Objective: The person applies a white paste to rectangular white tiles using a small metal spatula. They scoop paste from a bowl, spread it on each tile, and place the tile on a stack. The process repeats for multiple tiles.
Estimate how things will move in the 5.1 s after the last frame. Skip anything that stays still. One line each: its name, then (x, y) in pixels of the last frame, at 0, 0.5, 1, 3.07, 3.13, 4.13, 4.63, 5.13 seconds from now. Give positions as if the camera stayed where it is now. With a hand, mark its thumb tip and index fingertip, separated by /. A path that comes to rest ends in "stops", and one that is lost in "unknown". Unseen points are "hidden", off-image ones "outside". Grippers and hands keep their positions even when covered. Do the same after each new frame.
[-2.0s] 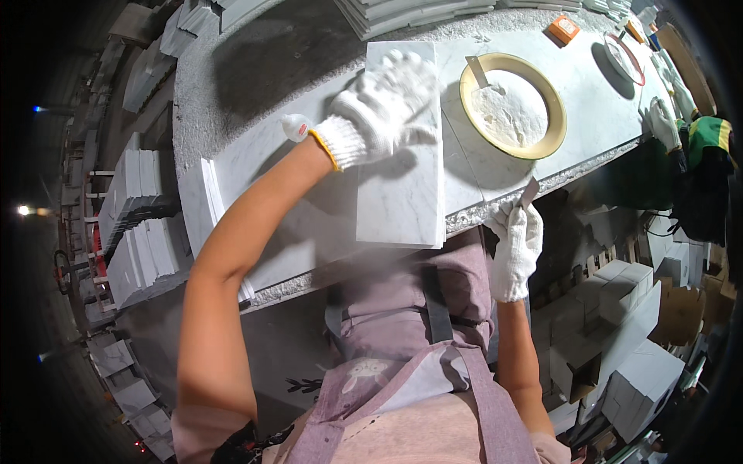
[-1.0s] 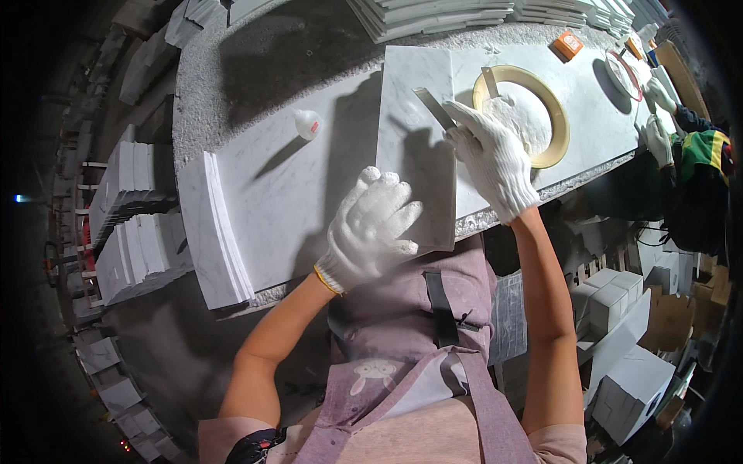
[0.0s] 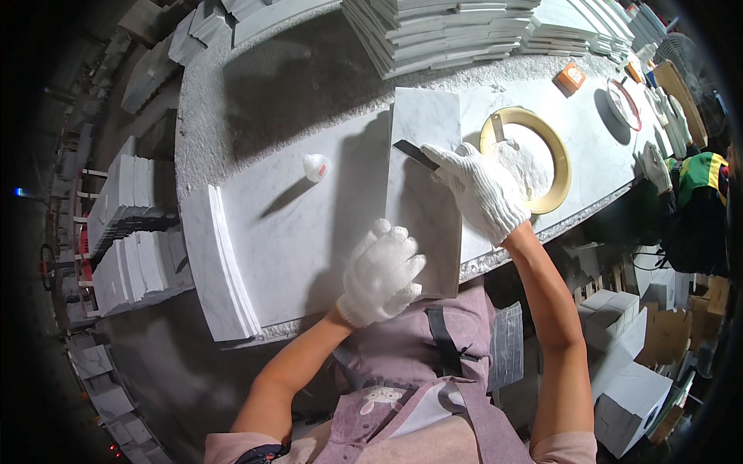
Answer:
flat metal spatula blade: (416, 154) (420, 151) (432, 214) (416, 252) (414, 253) (418, 248) (421, 249) (416, 257)
flat metal spatula blade: (498, 128) (498, 128) (498, 128) (493, 119) (490, 118) (416, 246) (433, 245) (439, 240)
left hand: (418, 285)/(419, 260) (419, 284)/(423, 259) (414, 281)/(414, 259) (405, 286)/(403, 277) stops
right hand: (449, 172)/(428, 150) (448, 170)/(432, 144) (442, 236)/(440, 191) (489, 124)/(499, 97) (485, 120)/(490, 99) (448, 281)/(437, 255) (445, 294)/(432, 269) (461, 273)/(449, 253)

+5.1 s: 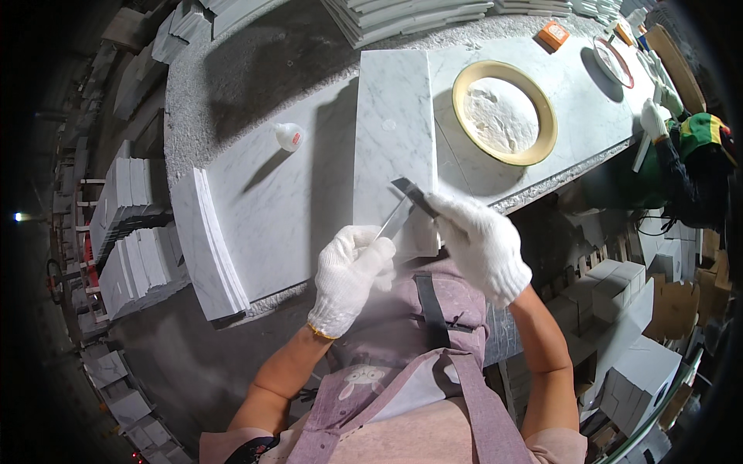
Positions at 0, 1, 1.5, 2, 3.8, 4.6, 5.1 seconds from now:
flat metal spatula blade: (392, 216) (398, 213) (402, 223) (412, 223) hidden (463, 90) (463, 90)
flat metal spatula blade: (414, 196) (409, 202) (402, 210) (406, 246) (539, 223) (557, 210) (494, 138)
left hand: (385, 241)/(380, 239) (386, 241)/(381, 236) (389, 249)/(384, 235) (387, 258)/(392, 239) (469, 88)/(455, 78) (500, 378)/(512, 359) (428, 201)/(422, 144)
right hand: (439, 228)/(424, 208) (431, 239)/(422, 212) (436, 243)/(420, 215) (441, 258)/(417, 234) (545, 245)/(551, 224) (551, 228)/(539, 215) (501, 170)/(495, 164)

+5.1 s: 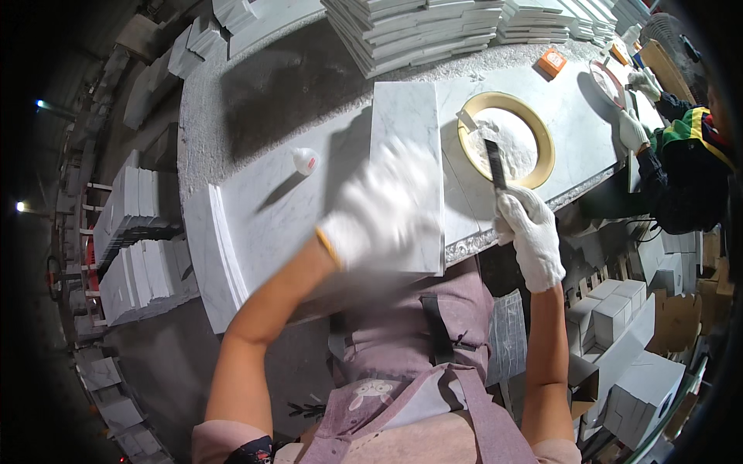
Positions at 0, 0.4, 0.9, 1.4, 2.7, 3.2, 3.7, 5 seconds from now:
flat metal spatula blade: (496, 166) (405, 138) (395, 139) (393, 138) (387, 162) (392, 155) (507, 193) (538, 246)
left hand: (435, 224)/(430, 172) (421, 255)/(411, 231) (411, 261)/(412, 245) (411, 254)/(408, 243) (411, 260)/(408, 248) (410, 252)/(408, 245) (409, 265)/(411, 244) (535, 434)/(541, 421)
right hand: (502, 195)/(497, 190) (427, 160)/(421, 135) (426, 157)/(411, 137) (428, 156)/(408, 138) (427, 178)/(403, 158) (425, 162)/(401, 143) (519, 215)/(514, 188) (545, 272)/(538, 249)

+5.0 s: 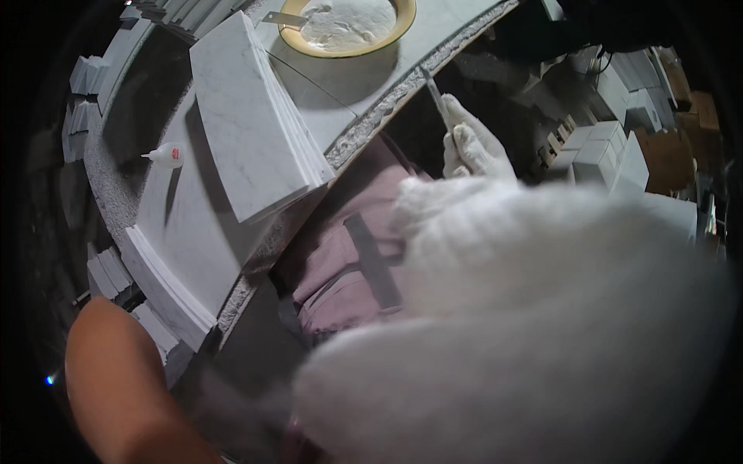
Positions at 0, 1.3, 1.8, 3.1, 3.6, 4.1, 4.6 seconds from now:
flat metal spatula blade: (438, 100) (467, 113) (427, 117) (316, 171) (380, 104) (349, 169) (345, 160)
left hand: (531, 353)/(533, 332) (313, 185)/(308, 140) (278, 128)/(262, 87) (336, 183)/(336, 190) (273, 143)/(284, 143) (331, 160)/(331, 155) (306, 153)/(311, 155)
right hand: (459, 125)/(445, 105) (448, 141)/(436, 138) (442, 138)/(427, 134) (352, 211)/(345, 156) (409, 138)/(403, 107) (351, 179)/(350, 170) (369, 161)/(361, 156)

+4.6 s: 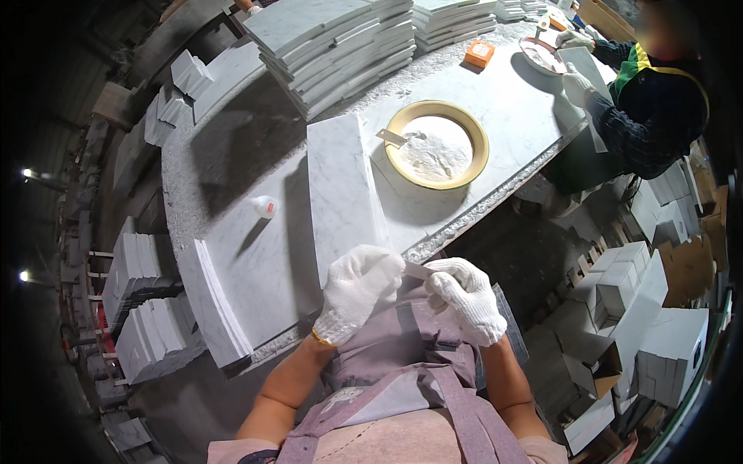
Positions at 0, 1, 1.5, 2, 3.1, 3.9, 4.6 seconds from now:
flat metal spatula blade: (418, 271) (450, 173) (453, 181) stops
left hand: (393, 259)/(394, 260) (362, 210)/(358, 184) (447, 305)/(441, 299) (582, 346)/(581, 336) (448, 304)/(454, 292) (353, 204)/(342, 159) (362, 309)/(356, 299)
right hand: (433, 275)/(427, 269) (465, 173)/(470, 171) (487, 220)/(496, 186) (438, 291)/(437, 276) (493, 330)/(503, 312) (502, 314)/(512, 309) (500, 316)/(510, 311)

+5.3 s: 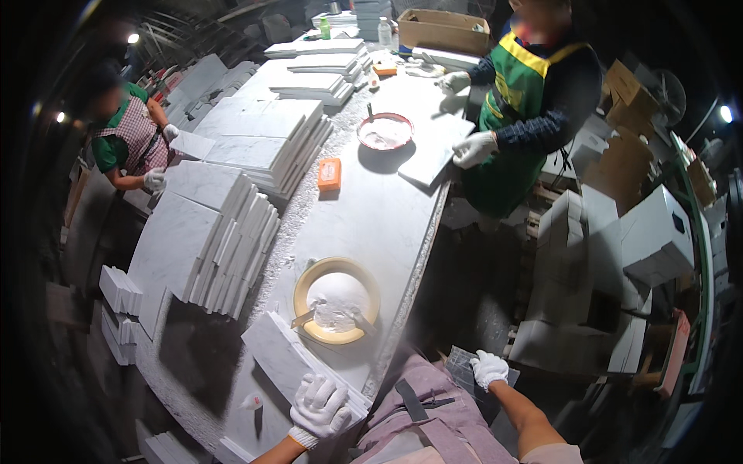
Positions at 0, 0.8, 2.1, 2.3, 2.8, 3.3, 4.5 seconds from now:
left hand: (348, 413)/(344, 393) (348, 412)/(343, 395) (505, 221)/(495, 206) (479, 218)/(471, 202) (487, 170)/(492, 166) (496, 238)/(496, 241) (462, 347)/(458, 350)
right hand: (472, 361)/(481, 356) (488, 339)/(490, 339) (519, 212)/(499, 224) (532, 185)/(524, 197) (490, 151)/(484, 167) (478, 190)/(474, 206) (308, 267)/(298, 264)

